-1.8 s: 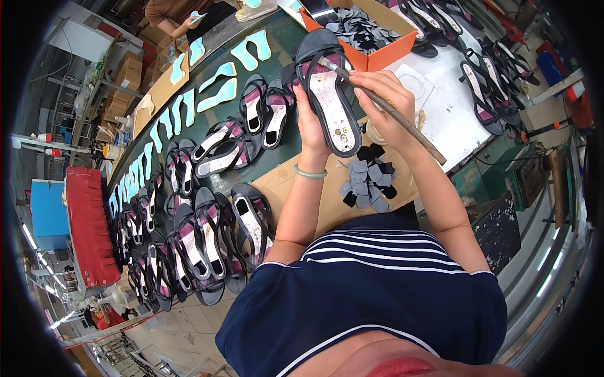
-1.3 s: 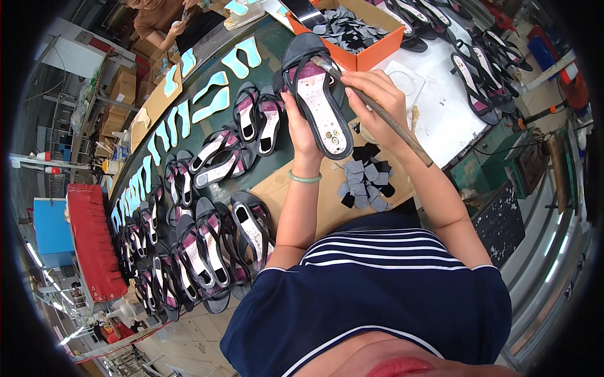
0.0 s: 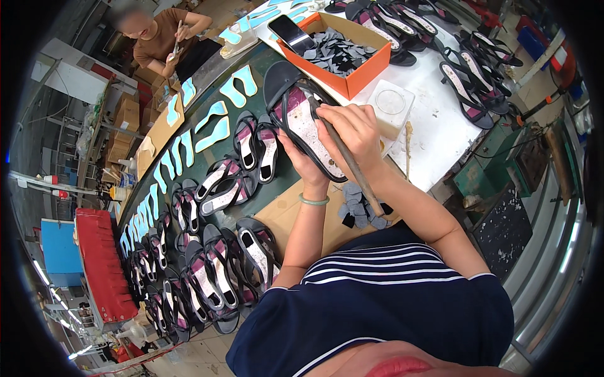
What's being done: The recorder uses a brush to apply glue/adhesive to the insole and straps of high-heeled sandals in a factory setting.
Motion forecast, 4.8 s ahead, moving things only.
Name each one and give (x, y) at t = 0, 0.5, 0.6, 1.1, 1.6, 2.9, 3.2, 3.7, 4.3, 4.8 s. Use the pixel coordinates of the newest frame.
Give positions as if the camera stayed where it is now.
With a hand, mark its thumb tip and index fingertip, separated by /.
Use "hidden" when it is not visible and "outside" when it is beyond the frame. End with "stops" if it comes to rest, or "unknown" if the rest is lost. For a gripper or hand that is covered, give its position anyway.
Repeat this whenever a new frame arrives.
long wooden glue brush: (346, 154) (349, 162) (354, 161) (357, 138) (358, 123) (359, 120) (369, 98) (367, 74) (375, 90) (375, 113)
left hand: (279, 136)/(296, 114) (278, 138)/(291, 117) (279, 138)/(288, 116) (277, 130)/(304, 106) (277, 131)/(303, 108) (280, 128)/(311, 111) (281, 128)/(309, 110) (278, 129)/(306, 109) (274, 128)/(302, 108) (271, 131)/(299, 111)
right hand: (322, 125)/(324, 113) (323, 134)/(325, 124) (326, 136)/(328, 128) (330, 122)/(329, 109) (332, 111)/(330, 103) (324, 114)/(321, 107) (327, 104)/(323, 96) (333, 94)/(328, 89) (341, 109)/(338, 105) (342, 113)/(339, 109)

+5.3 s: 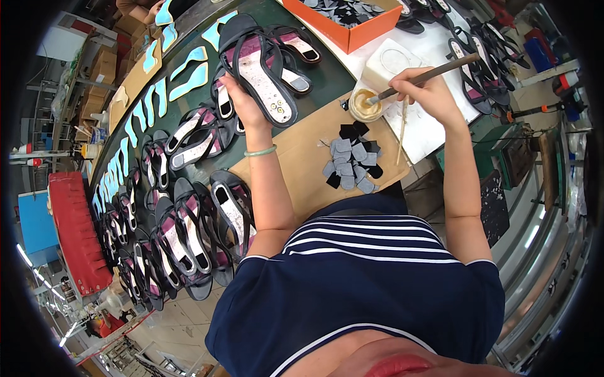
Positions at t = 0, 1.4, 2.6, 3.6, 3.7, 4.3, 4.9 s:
black strappy sandal with white and purple insole: (257, 73) (319, 74) (316, 73) (311, 85) (310, 89) (332, 95) (346, 95)
long wooden glue brush: (421, 77) (420, 57) (402, 85) (341, 63) (330, 76) (313, 76) (331, 65)
left hand: (219, 78)/(242, 54) (271, 61)/(318, 57) (265, 56)/(314, 48) (273, 49)/(328, 59) (274, 50)/(328, 64) (299, 53)/(331, 68) (302, 51)/(345, 61)
right hand: (397, 84)/(393, 87) (396, 50)/(384, 46) (385, 81)/(373, 82) (342, 79)/(326, 78) (334, 78)/(320, 78) (321, 80)/(307, 87) (338, 61)/(321, 68)

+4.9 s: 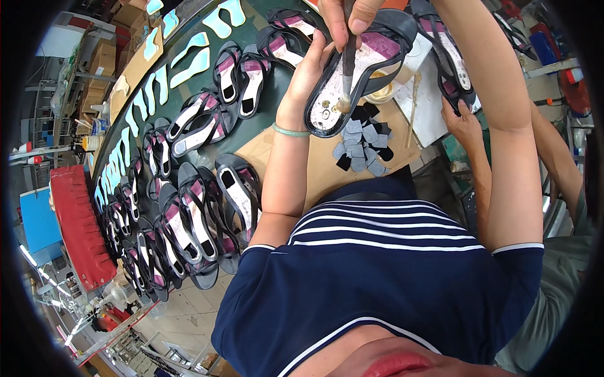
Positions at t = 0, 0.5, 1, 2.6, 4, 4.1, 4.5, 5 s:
black strappy sandal with white and purple insole: (359, 74) (358, 76) (333, 47) (302, 26) (297, 25) (297, 24) (293, 29) (314, 33)
long wooden glue brush: (350, 38) (368, 23) outside (358, 77) (398, 100) (398, 99) (452, 99) (424, 19)
left hand: (314, 28)/(357, 40) (318, 27)/(365, 39) (299, 35)/(337, 34) (302, 47)/(300, 22) (293, 47)/(284, 21) (293, 47)/(284, 21) (277, 46)/(289, 23) (290, 44)/(303, 24)
right hand: (358, 33)/(338, 41) (377, 14)/(358, 18) outside (332, 51)/(340, 38) (367, 76)/(376, 69) (369, 76)/(378, 69) (433, 79)/(433, 76) (405, 27)/(398, 17)

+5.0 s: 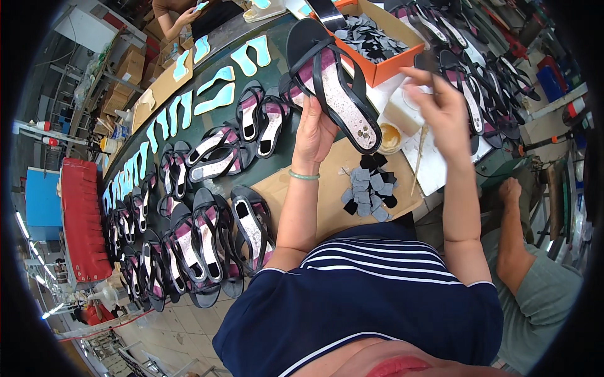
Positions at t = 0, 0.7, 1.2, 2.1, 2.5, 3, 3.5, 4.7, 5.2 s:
black strappy sandal with white and purple insole: (334, 88) (360, 94) (359, 96) (316, 90) (300, 92) (323, 90) (338, 92) stops
long wooden glue brush: (429, 80) (396, 58) (394, 64) (469, 95) (413, 177) (433, 124) (388, 89) (383, 94) (382, 98)
left hand: (313, 97)/(325, 78) (346, 106)/(348, 84) (345, 109)/(347, 85) (290, 91)/(313, 77) (272, 94)/(295, 78) (293, 91)/(326, 79) (308, 92)/(342, 89) (305, 90)/(339, 87) (302, 89)/(339, 85)
right hand: (412, 89)/(407, 78) (372, 74)/(370, 70) (371, 80)/(369, 71) (424, 114)/(426, 101) (411, 177)/(415, 175) (403, 134)/(396, 128) (358, 108)/(362, 112) (355, 114)/(359, 115) (355, 119)/(357, 113)

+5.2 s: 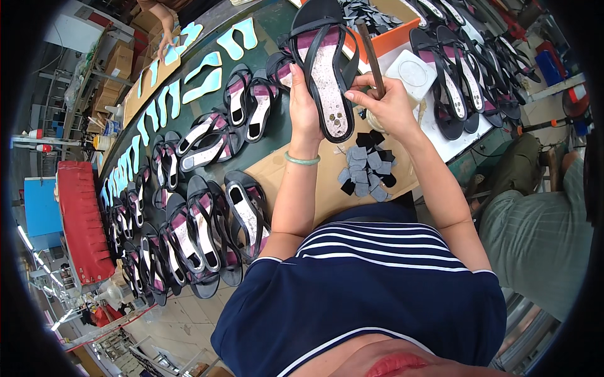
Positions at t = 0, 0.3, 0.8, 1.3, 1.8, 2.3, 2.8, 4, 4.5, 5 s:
black strappy sandal with white and purple insole: (326, 71) (324, 71) (321, 73) (211, 93) (239, 82) (303, 70) (307, 72) (307, 71) (321, 73) (266, 80)
long wooden glue brush: (376, 74) (375, 75) (377, 78) (341, 124) (338, 68) (357, 52) (357, 59) (399, 100) (361, 129) (390, 137)
left hand: (290, 67)/(329, 61) (288, 68)/(331, 63) (285, 69)/(329, 62) (181, 108)/(199, 79) (206, 91)/(235, 66) (265, 69)/(305, 57) (270, 67)/(309, 59) (271, 69)/(312, 61) (284, 67)/(321, 63) (227, 79)/(256, 62)
right hand: (348, 95)/(350, 90) (348, 99)/(348, 89) (350, 108)/(346, 85) (342, 126)/(344, 120) (313, 92)/(316, 99) (324, 80)/(328, 79) (331, 89)/(333, 86) (373, 104)/(353, 80) (368, 119)/(338, 84) (388, 141)/(392, 138)

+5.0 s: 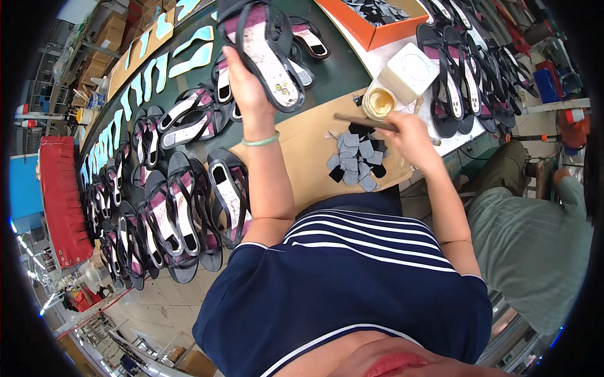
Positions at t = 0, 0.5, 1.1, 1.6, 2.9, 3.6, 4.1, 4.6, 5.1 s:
black strappy sandal with white and purple insole: (264, 55) (252, 58) (319, 64) (329, 66) (333, 35) (339, 45) (357, 40) stops
long wooden glue brush: (385, 126) (377, 133) (348, 58) (302, 95) (515, 161) (513, 175) (496, 169) (477, 171) (425, 103)
small gray heel pad: hidden hidden (327, 99) (318, 111) (347, 57) (349, 76) (352, 75) (356, 74) (362, 72)
black strappy sandal with white and purple insole: (445, 81) (445, 81) (445, 81) (445, 81) (445, 81) (445, 81) (445, 81) (453, 80) outside
left hand: (222, 50)/(256, 35) (217, 57)/(244, 41) (288, 43)/(317, 47) (297, 45)/(322, 63) (306, 39)/(333, 27) (318, 49)/(326, 55) (422, 39)/(421, 36) (449, 34)/(448, 30) outside
right hand: (383, 131)/(387, 128) (373, 136)/(378, 132) (343, 96)/(334, 88) (318, 94)/(311, 82) (530, 145)/(518, 118) (530, 165)/(516, 134) (511, 155)/(480, 146) (454, 156)/(452, 150) (396, 103)/(396, 99)

